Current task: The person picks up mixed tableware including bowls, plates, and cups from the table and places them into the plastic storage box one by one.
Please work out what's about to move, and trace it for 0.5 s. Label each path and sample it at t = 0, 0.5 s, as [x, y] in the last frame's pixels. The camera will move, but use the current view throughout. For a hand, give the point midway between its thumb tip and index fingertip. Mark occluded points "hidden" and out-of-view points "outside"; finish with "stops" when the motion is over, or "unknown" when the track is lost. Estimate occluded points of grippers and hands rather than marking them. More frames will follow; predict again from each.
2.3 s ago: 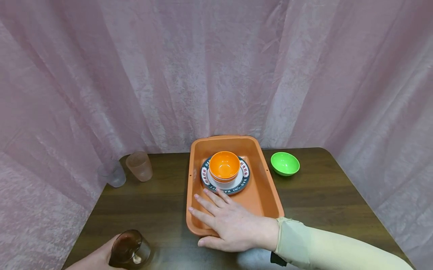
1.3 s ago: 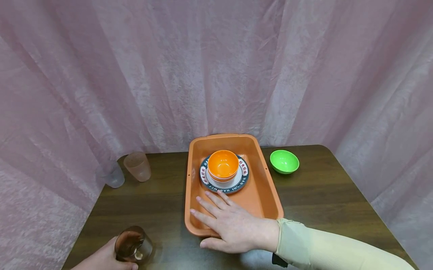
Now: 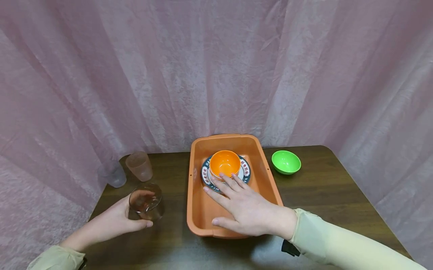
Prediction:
brown transparent cup: [147, 204] [181, 187]
left hand: [153, 207] [184, 194]
right hand: [207, 203] [232, 187]

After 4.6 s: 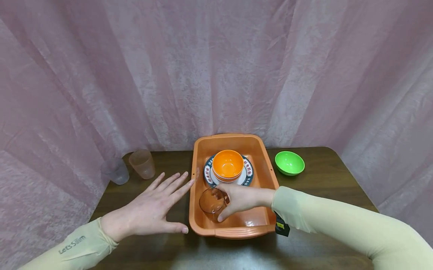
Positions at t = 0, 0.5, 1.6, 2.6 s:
right hand: [212, 205] [208, 208] [211, 213] [235, 185]

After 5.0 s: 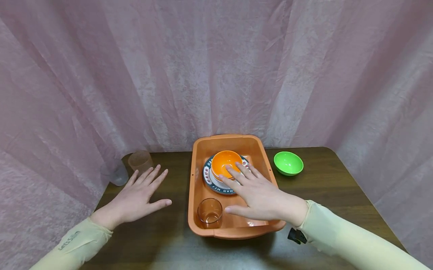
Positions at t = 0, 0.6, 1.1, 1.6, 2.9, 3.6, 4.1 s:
left hand: [167, 184] [146, 186] [138, 186] [132, 186] [113, 178] [119, 173] [115, 171]
right hand: [220, 191] [195, 198] [174, 200] [154, 203] [149, 199] unknown

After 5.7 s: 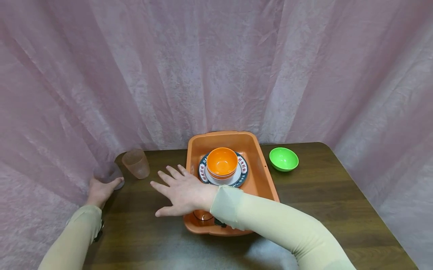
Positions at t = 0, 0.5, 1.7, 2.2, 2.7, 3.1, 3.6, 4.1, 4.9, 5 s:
frosted clear plastic cup: [109, 175] [111, 180] [128, 192] [148, 191] [152, 190] [152, 190] [150, 187] [152, 179] [177, 167] [183, 168]
left hand: [109, 175] [115, 180] [131, 194] [151, 192] [155, 190] [157, 189] [155, 188] [157, 182] [182, 174] [187, 174]

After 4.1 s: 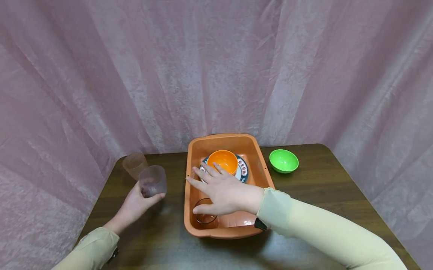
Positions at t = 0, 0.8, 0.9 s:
frosted clear plastic cup: [153, 182] [178, 170] [183, 171]
left hand: [158, 185] [182, 177] [188, 177]
right hand: [188, 193] [216, 186] [220, 186]

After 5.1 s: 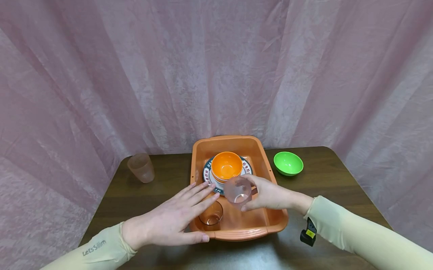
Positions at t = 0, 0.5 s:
frosted clear plastic cup: [238, 193] [237, 207]
right hand: [235, 194] [234, 206]

